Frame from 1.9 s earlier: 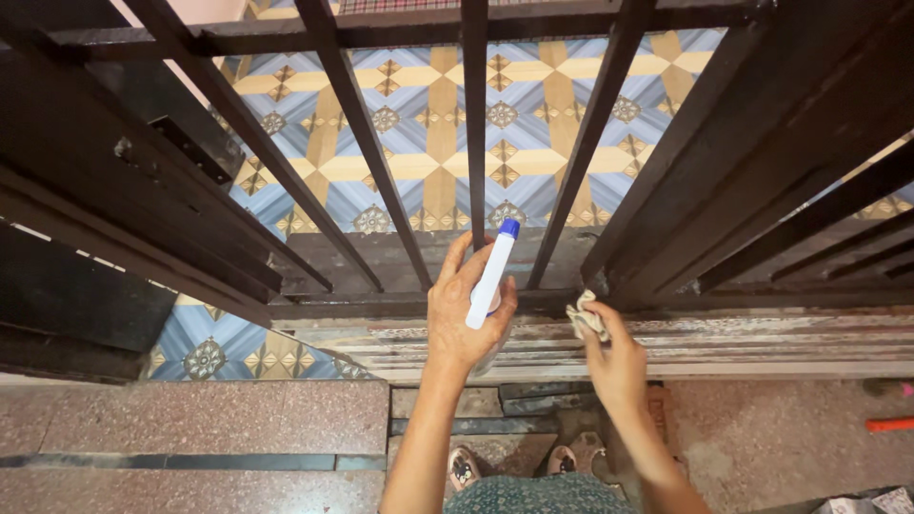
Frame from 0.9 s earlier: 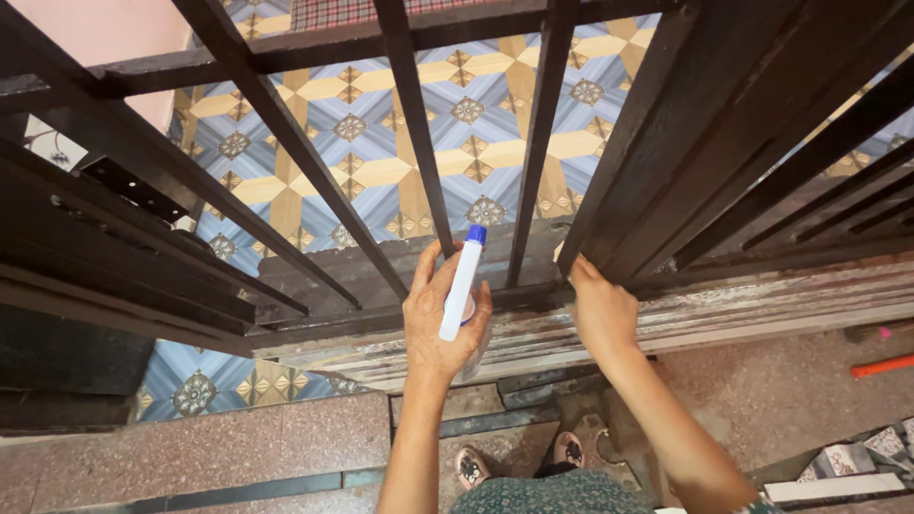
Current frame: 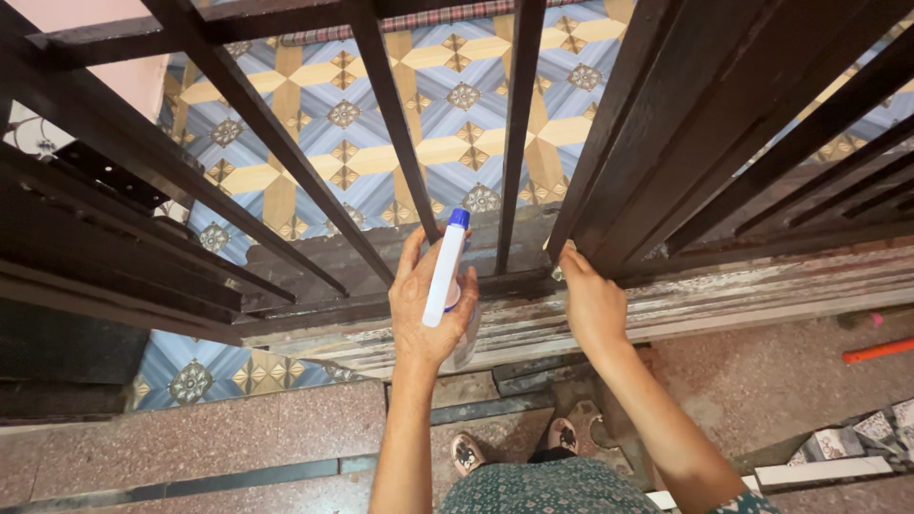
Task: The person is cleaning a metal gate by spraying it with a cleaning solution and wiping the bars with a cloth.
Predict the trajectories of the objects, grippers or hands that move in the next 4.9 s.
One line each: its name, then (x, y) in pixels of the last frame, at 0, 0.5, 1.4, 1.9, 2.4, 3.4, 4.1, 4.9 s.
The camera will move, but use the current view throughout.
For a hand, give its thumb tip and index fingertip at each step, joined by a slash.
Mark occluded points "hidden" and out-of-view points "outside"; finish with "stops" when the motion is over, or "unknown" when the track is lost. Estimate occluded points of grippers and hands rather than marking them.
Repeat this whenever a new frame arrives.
clear spray bottle with white and blue trigger head: (447, 290) (455, 286) (426, 299) (421, 300) (432, 303) (440, 299) (465, 301) (449, 437)
small cream cloth with pink patch: (556, 263) (530, 289) (520, 286) (515, 285) (508, 285) (495, 284) (525, 286) (492, 298)
left hand: (470, 272)/(461, 239) (476, 271)/(460, 231) (452, 302)/(458, 260) (450, 298)/(449, 258) (462, 300)/(461, 255) (471, 289)/(469, 248) (493, 283)/(482, 244) (462, 417)/(438, 388)
right hand: (581, 283)/(564, 255) (543, 315)/(530, 283) (442, 322)/(446, 308) (523, 308)/(510, 270) (461, 319)/(460, 312) (503, 314)/(502, 273) (531, 291)/(530, 274) (503, 307)/(490, 282)

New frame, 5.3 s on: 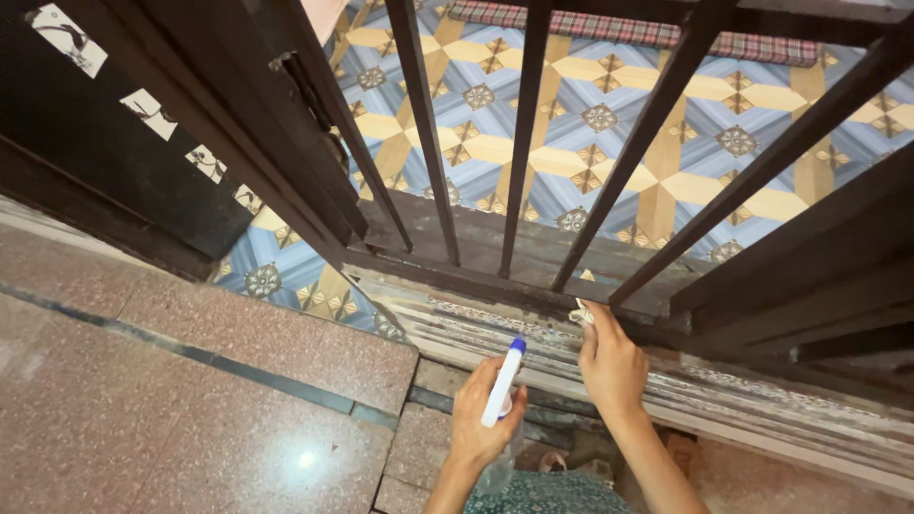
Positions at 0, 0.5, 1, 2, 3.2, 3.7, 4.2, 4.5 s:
clear spray bottle with white and blue trigger head: (500, 404) (473, 392) (456, 387) (430, 419) (404, 265) (411, 257) stops
small cream cloth with pink patch: (581, 314) (582, 318) (589, 323) (498, 292) (539, 316) (558, 317) (576, 317) (565, 317)
left hand: (523, 391)/(510, 364) (491, 372)/(481, 346) (475, 373)/(467, 348) (464, 421)/(446, 377) (433, 262)/(440, 217) (437, 249)/(440, 210) (436, 246)/(440, 208) (430, 252)/(436, 210)
right hand: (587, 325)/(586, 299) (588, 330)/(589, 302) (594, 331)/(597, 307) (510, 330)/(498, 279) (534, 326)/(546, 300) (466, 307)/(464, 279) (582, 331)/(589, 307) (568, 324)/(576, 304)

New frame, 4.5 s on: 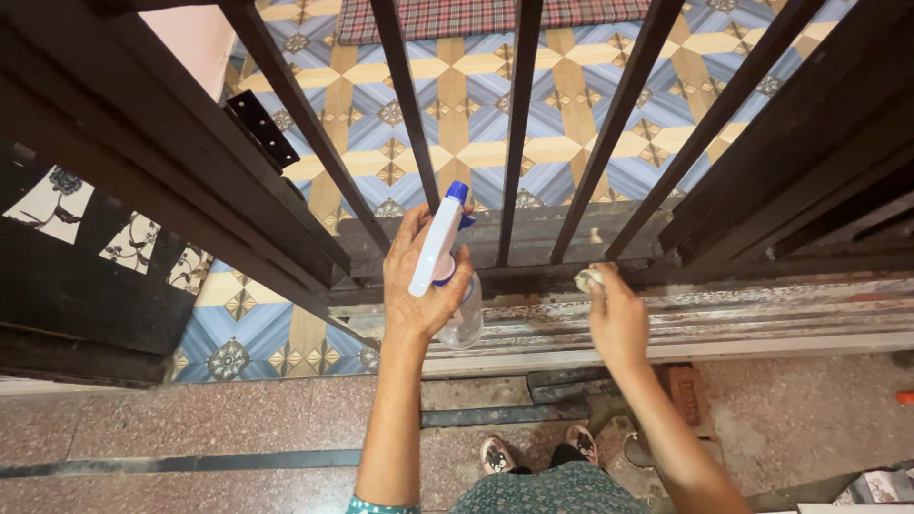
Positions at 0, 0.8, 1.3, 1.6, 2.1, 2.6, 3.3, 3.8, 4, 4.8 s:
clear spray bottle with white and blue trigger head: (446, 267) (425, 302) (420, 286) (425, 282) (428, 276) (427, 277) (422, 281) (426, 280) (427, 281) (378, 309)
small cream cloth with pink patch: (588, 280) (524, 285) (487, 287) (576, 280) (551, 281) (483, 289) (578, 283) (576, 282) (574, 284) (452, 299)
left hand: (463, 255)/(459, 211) (447, 290)/(452, 234) (443, 274)/(446, 230) (444, 270)/(446, 223) (448, 271)/(447, 222) (444, 269)/(442, 222) (438, 267)/(421, 223) (440, 261)/(418, 218) (442, 264)/(422, 221) (395, 305)/(375, 261)
right hand: (593, 285)/(594, 264) (422, 318)/(429, 297) (508, 306)/(487, 277) (598, 301)/(577, 262) (561, 294)/(550, 266) (501, 305)/(483, 272) (586, 299)/(573, 265) (583, 297)/(569, 266) (583, 297)/(566, 268) (465, 311)/(446, 281)

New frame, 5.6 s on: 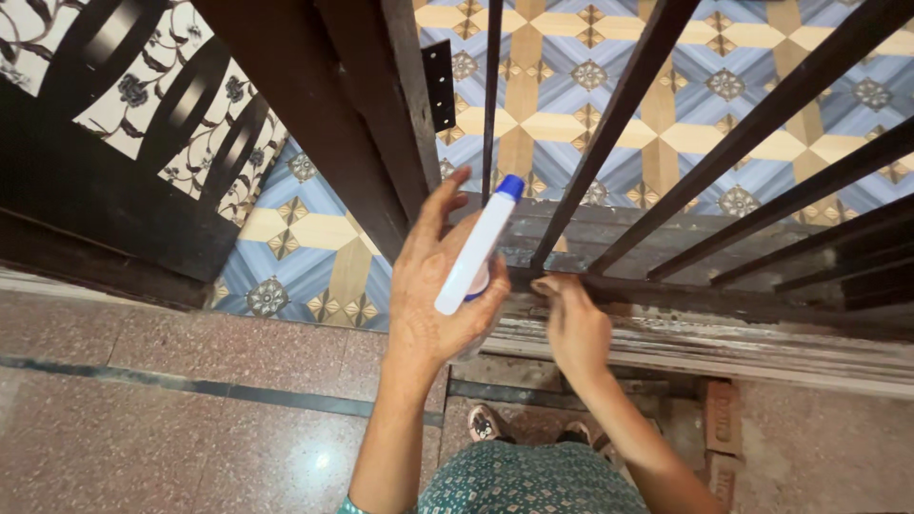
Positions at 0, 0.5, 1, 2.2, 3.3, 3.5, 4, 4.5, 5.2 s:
clear spray bottle with white and blue trigger head: (476, 268) (497, 254) (491, 253) (494, 255) (489, 252) stops
small cream cloth with pink patch: (543, 287) (565, 298) (593, 311) (550, 247) (589, 297) (673, 241) (607, 242) (584, 264) (600, 251)
left hand: (496, 267)/(493, 217) (516, 263)/(515, 198) (508, 248)/(507, 201) stops
right hand: (556, 298)/(548, 278) (505, 309)/(502, 290) (600, 331)/(601, 287) (548, 261)/(548, 219) (593, 317)/(604, 274) (666, 260)/(712, 210) (609, 238)/(622, 221) (585, 265)/(588, 249) (598, 247)/(612, 234)

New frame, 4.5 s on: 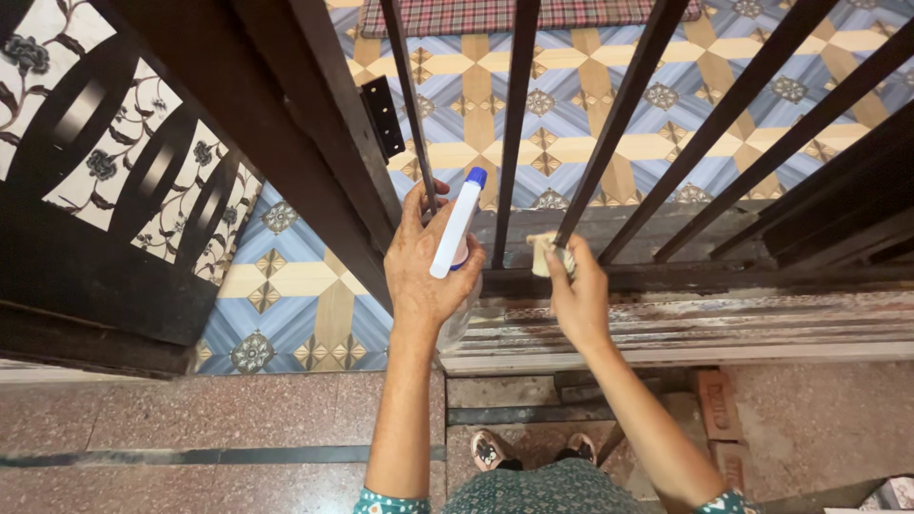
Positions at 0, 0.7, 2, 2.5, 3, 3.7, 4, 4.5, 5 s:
clear spray bottle with white and blue trigger head: (457, 250) (457, 256) (462, 254) (463, 255) (460, 259) (463, 262) (467, 304) (469, 399) (461, 383)
small cream cloth with pink patch: (548, 254) (557, 237) (626, 235) (605, 260) (663, 190) (605, 249) (604, 253) (610, 252) (618, 252)
left hand: (470, 243)/(470, 199) (472, 246)/(470, 200) (480, 247)/(476, 203) (480, 247)/(479, 206) (477, 250)/(478, 207) (483, 251)/(477, 209) (483, 291)/(476, 252) (486, 373)/(467, 336) (471, 357)/(453, 336)
right hand: (549, 254)/(549, 240) (554, 234)/(565, 221) (627, 236)/(634, 219) (608, 259)/(608, 250) (668, 178)/(667, 173) (609, 251)/(617, 238) (608, 254)/(613, 242) (613, 251)/(619, 240) (620, 249)/(626, 239)

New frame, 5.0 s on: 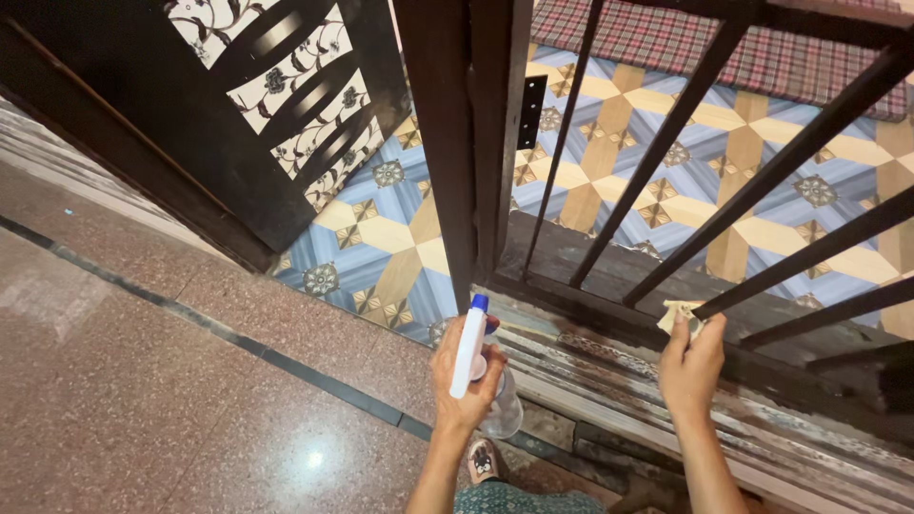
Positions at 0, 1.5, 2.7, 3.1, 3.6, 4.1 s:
clear spray bottle with white and blue trigger head: (478, 367) (440, 356) (465, 418) (479, 429) (480, 428) (496, 430)
small cream cloth with pink patch: (680, 317) (476, 241) (469, 272) (421, 158) (476, 256) (438, 126)
left hand: (497, 348)/(489, 322) (458, 333)/(446, 307) (484, 396)/(483, 366) (504, 409)/(501, 379) (504, 409)/(499, 378) (522, 412)/(517, 378)
right hand: (683, 315)/(693, 308) (493, 273)/(468, 235) (486, 292)/(470, 269) (440, 187)/(415, 162) (487, 270)/(475, 252) (451, 148)/(426, 122)

